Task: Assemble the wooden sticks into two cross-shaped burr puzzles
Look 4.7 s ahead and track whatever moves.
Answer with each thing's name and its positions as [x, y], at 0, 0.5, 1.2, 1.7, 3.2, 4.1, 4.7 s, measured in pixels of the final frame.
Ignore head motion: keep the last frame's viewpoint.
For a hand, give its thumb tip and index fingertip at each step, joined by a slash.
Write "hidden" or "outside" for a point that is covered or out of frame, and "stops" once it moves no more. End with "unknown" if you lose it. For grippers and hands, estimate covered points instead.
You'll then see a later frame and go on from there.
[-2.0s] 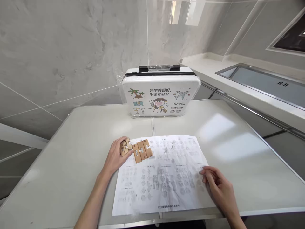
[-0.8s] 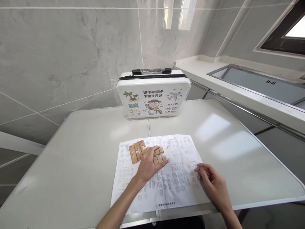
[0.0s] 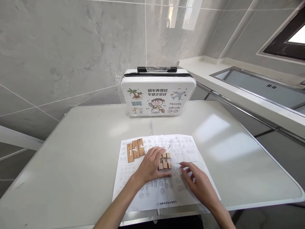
left hand: [174, 178]/[170, 151] [168, 173]/[161, 150] [170, 177]/[166, 154] [170, 181]/[167, 156] [168, 172]/[162, 152] [171, 179]/[167, 157] [171, 179]/[166, 155]
right hand: [183, 170]/[180, 166] [171, 168]/[172, 165] [171, 165]/[169, 162] [171, 163]/[169, 162] [172, 166]/[169, 161] [171, 169]/[168, 166] [175, 166]/[172, 160]

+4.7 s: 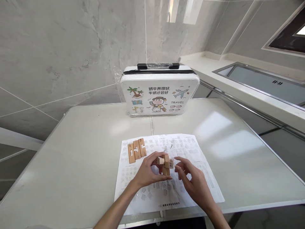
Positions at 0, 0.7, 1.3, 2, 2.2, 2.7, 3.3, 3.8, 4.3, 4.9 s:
small wooden burr puzzle pieces: [165, 165] [167, 170] [174, 162] [191, 139] stops
flat wooden stick with closed slot: [131, 153] [131, 153] [131, 153] [131, 153] [131, 153] [131, 153] [131, 153] [133, 153] [133, 151] [151, 166]
flat wooden stick with side notch: [137, 149] [137, 149] [137, 149] [137, 149] [137, 149] [137, 149] [137, 149] [137, 150] [138, 150] [156, 166]
flat notched wooden stick marked 3: [142, 148] [142, 148] [142, 148] [142, 148] [142, 148] [142, 148] [142, 148] [142, 147] [143, 148] [161, 165]
left hand: [173, 181]/[168, 156] [169, 191]/[172, 160] [169, 183]/[169, 151] [169, 173]/[171, 163] [169, 173]/[171, 163] [169, 172]/[172, 163] [169, 171]/[170, 163] [144, 158]/[139, 141] [146, 156]/[141, 138] [165, 180]/[162, 151]
right hand: [177, 167]/[174, 160] [173, 172]/[176, 186] [179, 164]/[180, 180] [194, 143]/[197, 153] [194, 142]/[195, 152] [193, 140]/[194, 151] [178, 173]/[181, 184] stops

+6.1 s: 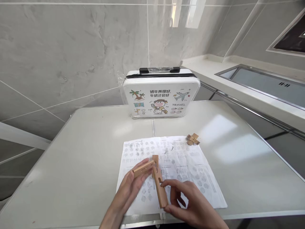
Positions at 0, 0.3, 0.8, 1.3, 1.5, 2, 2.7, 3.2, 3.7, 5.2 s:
flat wooden stick with closed slot: [143, 168] [150, 177] [153, 183] [155, 186] [154, 184] [154, 185] [155, 186] [164, 189] [166, 192] [177, 175]
flat notched wooden stick marked 3: [160, 187] [156, 203] [159, 208] [161, 209] [161, 207] [160, 205] [160, 199] [163, 182] [163, 186] [176, 173]
left hand: [131, 168]/[148, 160] [135, 174]/[157, 171] [139, 181]/[158, 177] [140, 185]/[159, 179] [150, 190]/[161, 181] [150, 191]/[159, 178] [154, 195]/[163, 181] [158, 199]/[161, 188] [154, 201]/[160, 198] [156, 170]/[147, 148]
right hand: [164, 207]/[159, 190] outside/[155, 206] outside/[156, 215] outside/[160, 212] outside/[159, 206] [168, 222]/[158, 205] [165, 202]/[163, 211] [169, 198]/[175, 201] [166, 201]/[182, 206] [178, 181]/[179, 184]

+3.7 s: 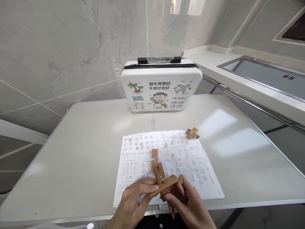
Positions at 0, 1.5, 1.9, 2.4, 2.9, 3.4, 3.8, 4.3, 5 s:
flat wooden stick with closed slot: [164, 185] [175, 168] [175, 168] [169, 170] [159, 176] [155, 183] hidden hidden [160, 172]
flat wooden stick with side notch: [154, 158] [148, 155] [142, 154] [141, 166] [146, 180] [149, 190] [152, 189] [152, 193] [161, 181]
flat notched wooden stick marked 3: [162, 179] [174, 166] [173, 167] [165, 170] [164, 178] [159, 183] [160, 183] [159, 184] [155, 178]
left hand: [153, 193]/[159, 191] [154, 163]/[145, 143] [146, 162]/[141, 144] [145, 162]/[147, 158] [154, 181]/[146, 177] [151, 159]/[150, 173] [157, 165]/[155, 174] [161, 172]/[159, 180] [165, 198]/[162, 162]
right hand: [165, 193]/[180, 197] [177, 173]/[177, 177] [175, 175]/[177, 178] [173, 173]/[170, 172] [164, 181]/[162, 184] [160, 186]/[158, 187] [160, 185]/[157, 186] [160, 186]/[154, 186] [166, 180]/[162, 179]

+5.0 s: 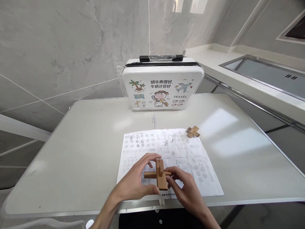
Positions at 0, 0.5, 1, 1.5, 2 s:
flat wooden stick with closed slot: [160, 168] [164, 168] [163, 163] [182, 142] [180, 130]
flat wooden stick with side notch: [161, 176] [163, 175] [161, 172] [181, 143] [180, 131]
flat notched wooden stick marked 3: [156, 174] [158, 171] [161, 167] [182, 142] [181, 130]
left hand: [165, 193]/[163, 159] [165, 189]/[164, 160] [161, 182]/[158, 154] [145, 164]/[147, 156] [145, 165]/[147, 159]
right hand: [166, 176]/[162, 176] [169, 173]/[166, 172] [172, 171]/[169, 172] [188, 145]/[189, 147] [185, 132]/[187, 135]

